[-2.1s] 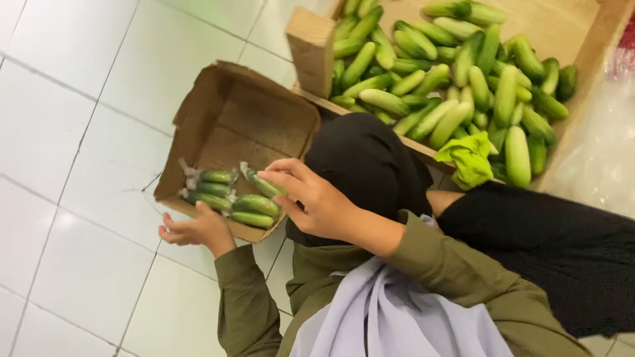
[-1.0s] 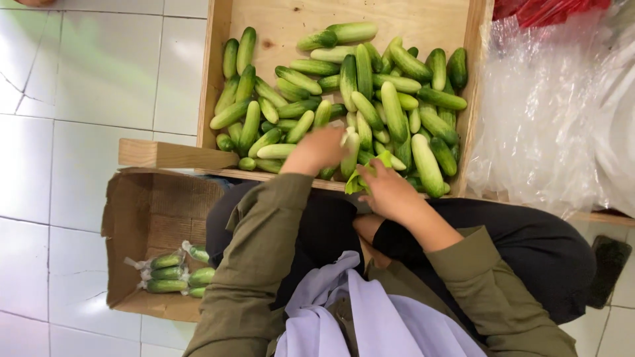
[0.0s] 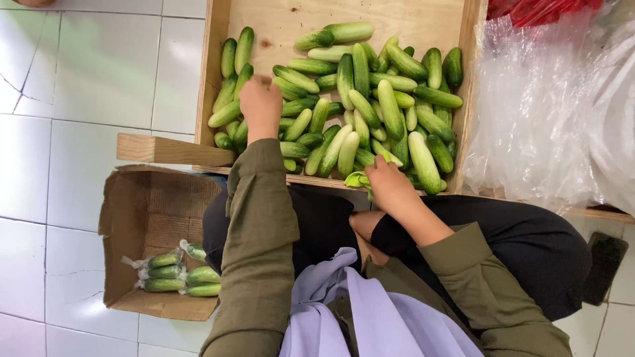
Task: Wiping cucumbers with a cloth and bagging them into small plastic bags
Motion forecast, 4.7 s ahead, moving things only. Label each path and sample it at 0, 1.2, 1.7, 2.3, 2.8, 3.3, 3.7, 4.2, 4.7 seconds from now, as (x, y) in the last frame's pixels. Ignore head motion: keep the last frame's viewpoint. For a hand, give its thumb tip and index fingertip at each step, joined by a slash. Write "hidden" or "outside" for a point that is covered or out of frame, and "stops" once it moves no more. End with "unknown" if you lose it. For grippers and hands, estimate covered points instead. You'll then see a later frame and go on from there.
lime green cloth: (361, 179) (423, 131) (427, 137) (413, 131) (391, 130) (393, 147) (411, 141) (405, 142) (415, 141)
pale green cucumber with dark end: (262, 107) (412, 147) hidden hidden (384, 125) (386, 132) (382, 126) (397, 125) (394, 128)
left hand: (270, 89)/(269, 84) (416, 157)/(415, 125) (426, 160)/(418, 124) (401, 137)/(410, 101) (375, 112)/(382, 89) (380, 106)/(379, 112) (371, 106)/(387, 102) (388, 116)/(407, 99) (399, 125)/(392, 123)
right hand: (379, 188)/(372, 174) (415, 152)/(436, 115) (440, 125)/(435, 127) (424, 130)/(416, 128) (392, 144)/(402, 108) (370, 160)/(400, 114) (402, 147)/(406, 125) (388, 144)/(408, 113) (397, 142)/(400, 135)

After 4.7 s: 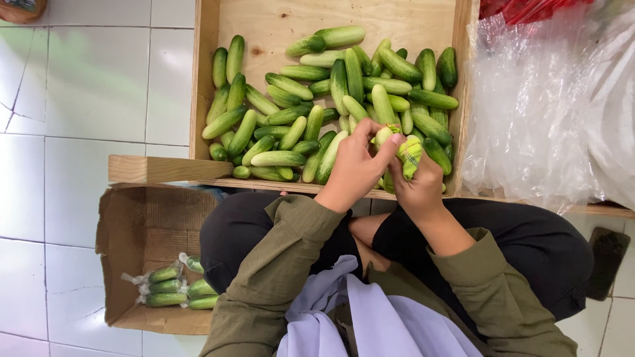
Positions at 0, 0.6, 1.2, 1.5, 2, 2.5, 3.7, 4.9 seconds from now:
lime green cloth: (409, 155) (425, 149) (399, 165) (395, 165) (400, 153) (399, 157) (408, 148) (455, 156)
pale green cucumber with dark end: (388, 141) (396, 141) (381, 144) (384, 137) (390, 140) (393, 137) (360, 128) (405, 173)
left hand: (392, 138)/(385, 135) (392, 130)/(391, 123) (385, 126)/(365, 131) (396, 131)/(388, 113) (403, 138)/(384, 130) (400, 135)/(388, 128) (349, 109)/(357, 105) (405, 152)/(420, 155)
right hand: (391, 154)/(394, 146) (424, 148)/(404, 156) (417, 163)/(394, 139) (385, 164)/(400, 128) (383, 153)/(410, 121) (396, 150)/(405, 123) (423, 165)/(426, 118) (489, 141)/(461, 126)

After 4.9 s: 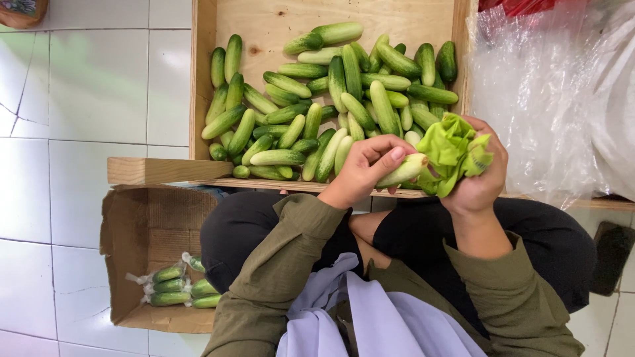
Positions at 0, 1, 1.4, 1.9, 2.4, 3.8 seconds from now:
lime green cloth: (453, 152) (404, 152) (379, 157) (365, 170) (370, 171) (384, 165)
pale green cucumber with dark end: (402, 171) (383, 138) (385, 136) (370, 135) (370, 137) (388, 145)
left hand: (402, 149)/(417, 152) (366, 120)/(379, 120) (370, 121)/(381, 127) (356, 115)/(367, 124) (353, 115)/(370, 118) (381, 124)/(386, 135)
right hand: (487, 137)/(458, 121) (421, 157)/(437, 118) (384, 163)/(380, 149) (375, 178)/(362, 162) (383, 175)/(370, 157) (388, 157)/(389, 148)

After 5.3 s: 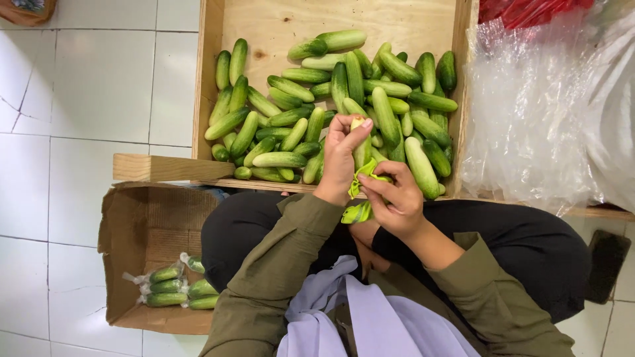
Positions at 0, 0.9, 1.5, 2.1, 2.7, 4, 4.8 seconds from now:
lime green cloth: (364, 191) (386, 178) (371, 187) (383, 181) (373, 179) (387, 193) (387, 193)
pale green cucumber with dark end: (361, 145) (390, 147) (372, 143) (388, 142) (351, 134) (475, 175) (472, 173)
left hand: (366, 123)/(358, 121) (389, 133)/(394, 126) (368, 122)/(372, 117) (386, 132)/(388, 119) (337, 112)/(339, 101) (463, 148)/(457, 126) (413, 188)/(415, 160)
right hand: (361, 182)/(359, 176) (395, 160)/(395, 150) (370, 177)/(369, 170) (388, 160)/(390, 151) (370, 172)/(369, 160) (465, 190)/(474, 155) (439, 173)/(470, 155)

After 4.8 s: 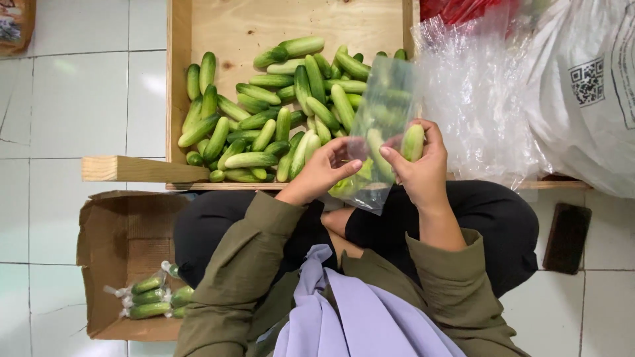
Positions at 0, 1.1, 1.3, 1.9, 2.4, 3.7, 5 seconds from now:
pale green cucumber with dark end: (412, 144) (395, 113) (388, 124) (351, 145) (324, 150) (334, 152) (331, 149)
small clear plastic bag: (379, 134) (344, 136) (344, 134) (345, 175) (335, 175) (351, 131) (366, 87)
left hand: (362, 163)/(363, 139) (344, 146)/(334, 138) (343, 145)/(333, 137) (362, 175)/(360, 140) (347, 161)/(343, 151) (357, 153)/(354, 134) (349, 151)/(349, 144)
right hand: (384, 147)/(409, 128) (384, 124)/(403, 99) (379, 132)/(393, 105) (347, 154)/(349, 126) (345, 142)/(347, 143) (382, 120)/(379, 122) (379, 107)/(376, 99)

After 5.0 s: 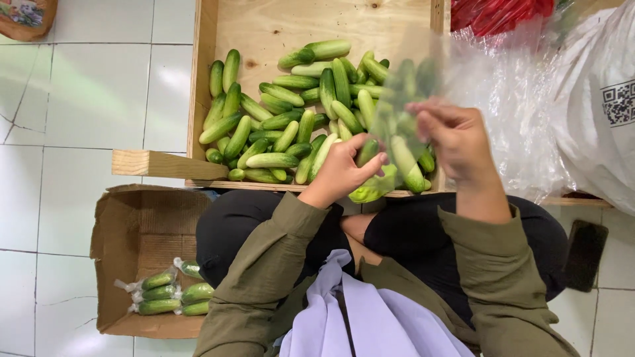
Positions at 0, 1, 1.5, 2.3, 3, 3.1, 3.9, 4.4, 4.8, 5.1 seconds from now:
pale green cucumber with dark end: (367, 155) (344, 137) (340, 136) (343, 137) (344, 129) (344, 127) (336, 134) (337, 160) (353, 195) (351, 196)
small clear plastic bag: (409, 94) (346, 68) (331, 76) (323, 75) (315, 74) (308, 74) (295, 82) (329, 104) (394, 147) (396, 157)
left hand: (386, 158)/(386, 151) (354, 123)/(356, 116) (342, 117)/(345, 112) (339, 120)/(348, 112) (344, 119)/(346, 104) (345, 120)/(347, 102) (332, 115)/(340, 103) (339, 120)/(347, 130) (377, 155)/(376, 182) (377, 147)/(377, 184)
right hand: (420, 116)/(418, 107) (376, 139)/(375, 130) (359, 153)/(361, 128) (350, 150)/(346, 135) (351, 142)/(357, 124) (354, 139)/(358, 122) (346, 153)/(346, 133) (364, 148)/(360, 121) (372, 175)/(372, 139) (410, 135)/(409, 128)

